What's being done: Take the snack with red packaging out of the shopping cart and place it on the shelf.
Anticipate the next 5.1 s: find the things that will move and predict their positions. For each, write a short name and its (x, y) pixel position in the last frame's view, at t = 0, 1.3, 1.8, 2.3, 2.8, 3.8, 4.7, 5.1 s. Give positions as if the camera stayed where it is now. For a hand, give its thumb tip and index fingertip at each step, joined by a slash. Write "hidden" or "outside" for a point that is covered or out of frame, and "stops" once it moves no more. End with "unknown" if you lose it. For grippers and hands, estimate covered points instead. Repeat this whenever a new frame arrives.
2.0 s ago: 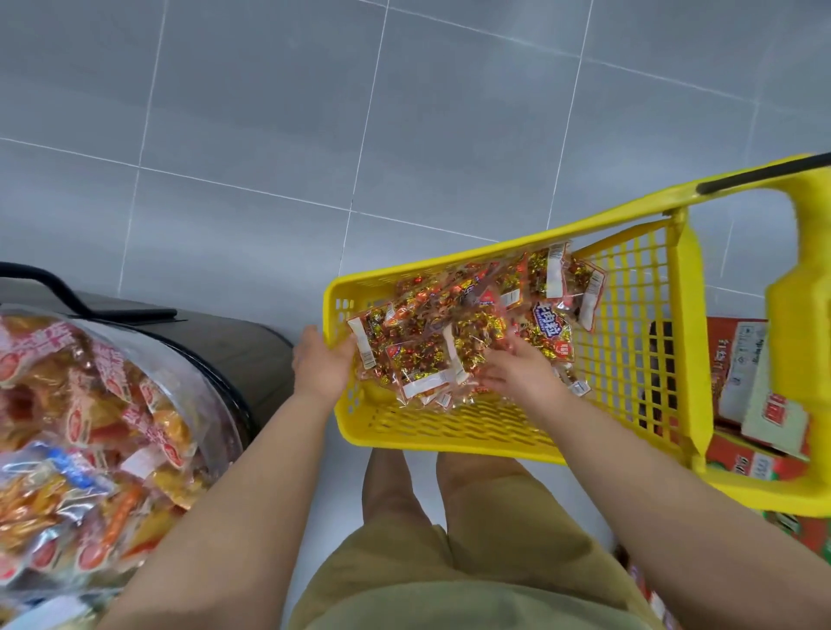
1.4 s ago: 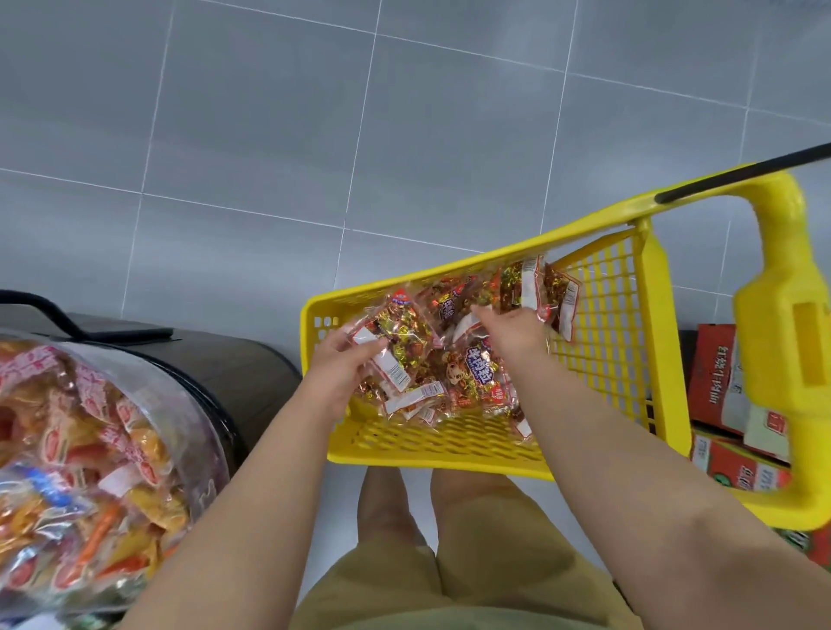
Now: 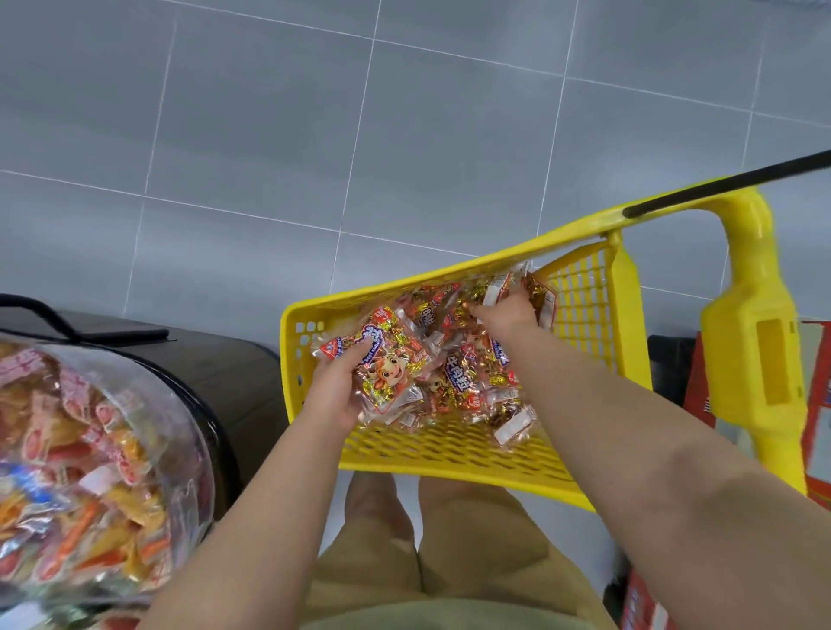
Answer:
red beef snack packet: (380, 357) outside outside outside outside outside outside outside
red beef snack packet: (509, 288) outside outside outside outside hidden outside outside
left hand: (374, 343)/(369, 342) outside outside outside outside outside outside outside
right hand: (468, 303)/(515, 288) outside outside outside outside outside outside outside

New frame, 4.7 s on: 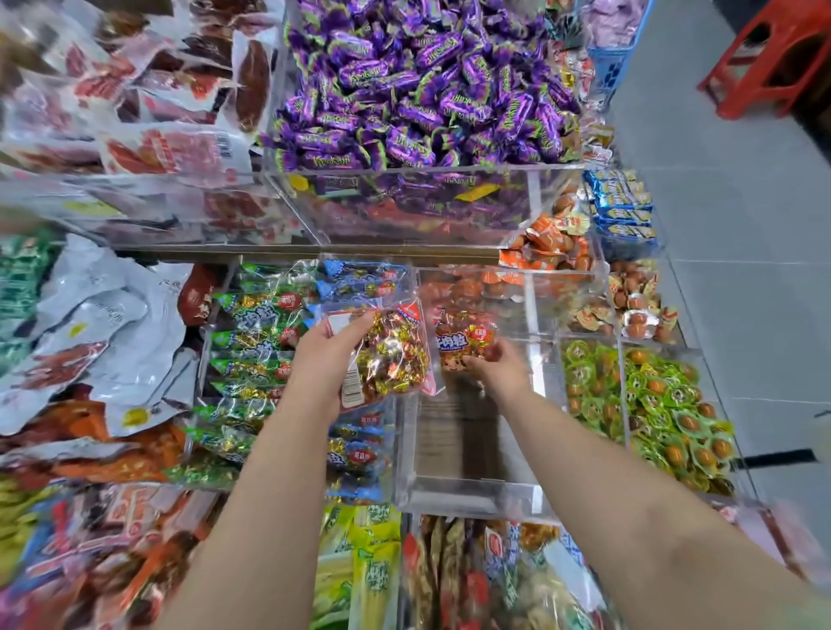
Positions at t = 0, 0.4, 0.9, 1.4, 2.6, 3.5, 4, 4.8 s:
red beef snack packet: (386, 353) (382, 355) (470, 348) (547, 390) (458, 347) (456, 351) (456, 351) hidden
red beef snack packet: (464, 339) (463, 333) hidden hidden (459, 319) (459, 319) hidden hidden
left hand: (377, 314)/(373, 322) (375, 311)/(373, 319) (462, 304)/(474, 314) (519, 395)/(529, 356) (420, 338)/(374, 271) (418, 312)/(406, 288) outside outside
right hand: (465, 362)/(480, 351) (447, 357)/(482, 348) (484, 350)/(487, 337) (555, 361)/(521, 384) (461, 379)/(506, 335) (509, 391)/(515, 375) outside outside

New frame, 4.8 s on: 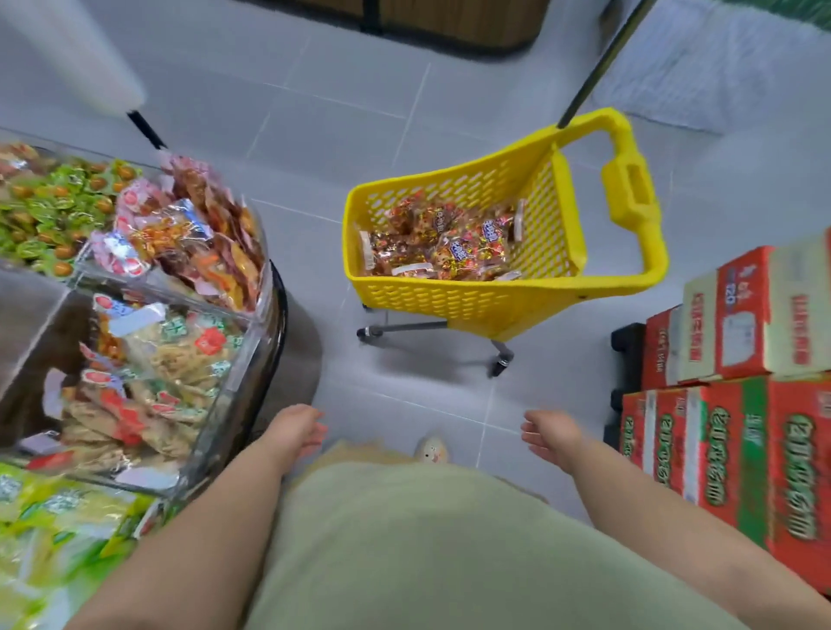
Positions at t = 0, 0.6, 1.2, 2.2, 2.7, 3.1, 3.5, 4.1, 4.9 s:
yellow shopping cart: (500, 240) (500, 240) (500, 240) (507, 223) (510, 206) stops
red beef snack packet: (412, 260) (412, 260) (412, 260) (402, 259) (415, 220) (394, 239) (392, 240) hidden hidden
red beef snack packet: (454, 251) (454, 251) (454, 251) (454, 251) (454, 251) (451, 253) (447, 245) (427, 233) (394, 205)
red beef snack packet: (488, 235) (488, 235) (488, 235) (488, 235) (488, 235) (488, 235) (488, 235) (485, 239) (452, 212)
left hand: (320, 415)/(324, 416) (347, 275)/(349, 283) (351, 219)/(335, 217) (352, 232)/(356, 236) (414, 212)/(410, 218) (395, 234)/(390, 233) (393, 227)/(388, 230) (425, 230)/(418, 231) (399, 200)/(392, 196)
right hand: (524, 417)/(523, 422) (525, 320)/(518, 327) (473, 231)/(471, 230) (403, 262)/(419, 269) (426, 231)/(436, 225) (446, 257)/(475, 247) (448, 237)/(460, 242) (483, 228)/(508, 236) (455, 202)/(472, 201)

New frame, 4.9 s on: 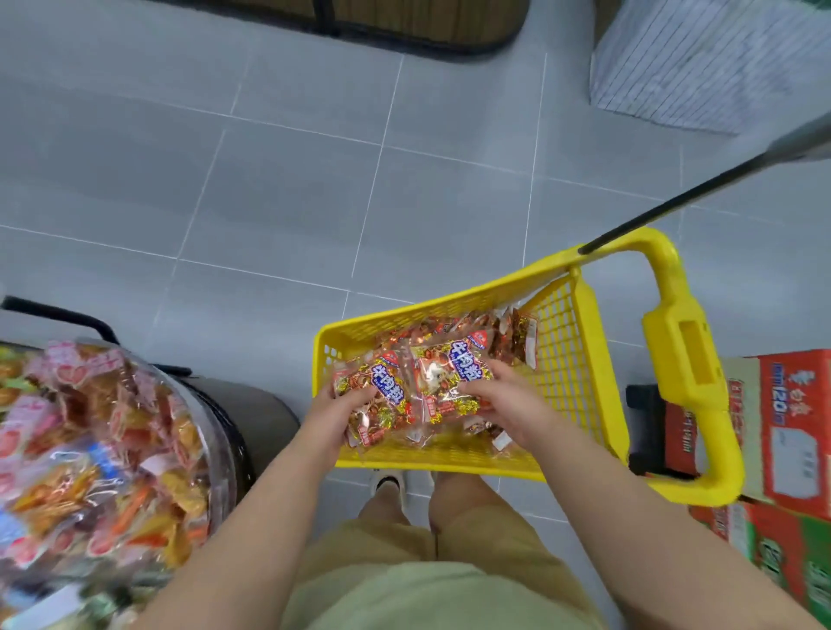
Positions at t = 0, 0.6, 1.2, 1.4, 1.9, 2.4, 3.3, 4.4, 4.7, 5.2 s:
red beef snack packet: (374, 396) outside outside outside outside outside outside outside outside outside
red beef snack packet: (451, 377) (290, 503) outside outside outside outside hidden outside stops
left hand: (380, 392)/(370, 373) outside outside outside unknown
right hand: (455, 385)/(475, 357) (304, 535)/(285, 480) outside outside outside outside outside outside outside outside

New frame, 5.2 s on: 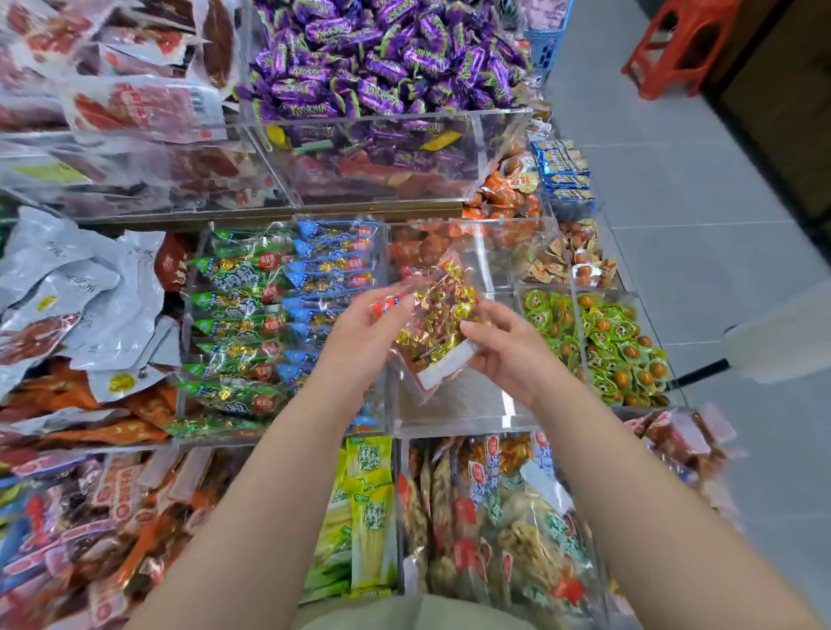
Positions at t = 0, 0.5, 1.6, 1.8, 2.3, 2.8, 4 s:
red beef snack packet: (428, 325) (434, 343) (431, 344) (430, 343) (433, 347) (431, 368) hidden
left hand: (407, 294)/(409, 292) (397, 342)/(363, 286) (396, 343)/(364, 284) (396, 343)/(364, 284) (395, 344)/(362, 285) (495, 432)/(496, 425) outside
right hand: (460, 328)/(462, 307) (472, 347)/(474, 322) (432, 357)/(449, 341) (423, 364)/(462, 338) (436, 367)/(487, 342) (559, 464)/(552, 462) outside

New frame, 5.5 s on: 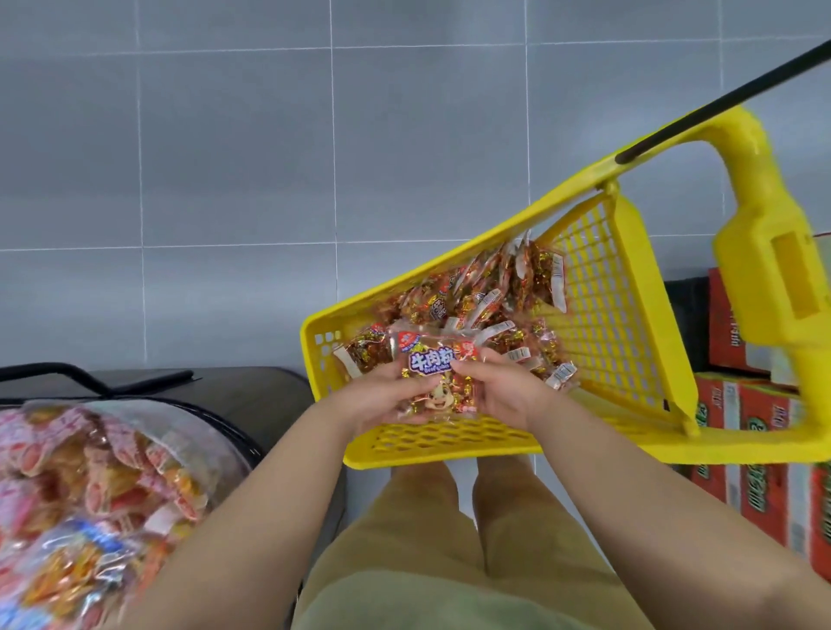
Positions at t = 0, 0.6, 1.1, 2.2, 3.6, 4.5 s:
red beef snack packet: (435, 373) (525, 372) (502, 363) (521, 358) outside outside
red beef snack packet: hidden (424, 310) (446, 353) (507, 373) outside outside
red beef snack packet: (430, 391) (430, 391) (430, 391) (432, 378) outside outside
left hand: (440, 372)/(440, 367) (424, 319)/(413, 309) (446, 365)/(449, 361) (427, 382)/(416, 381) outside outside
right hand: (447, 366)/(447, 356) (527, 368)/(525, 366) (509, 346)/(495, 345) (530, 347)/(515, 354) outside outside

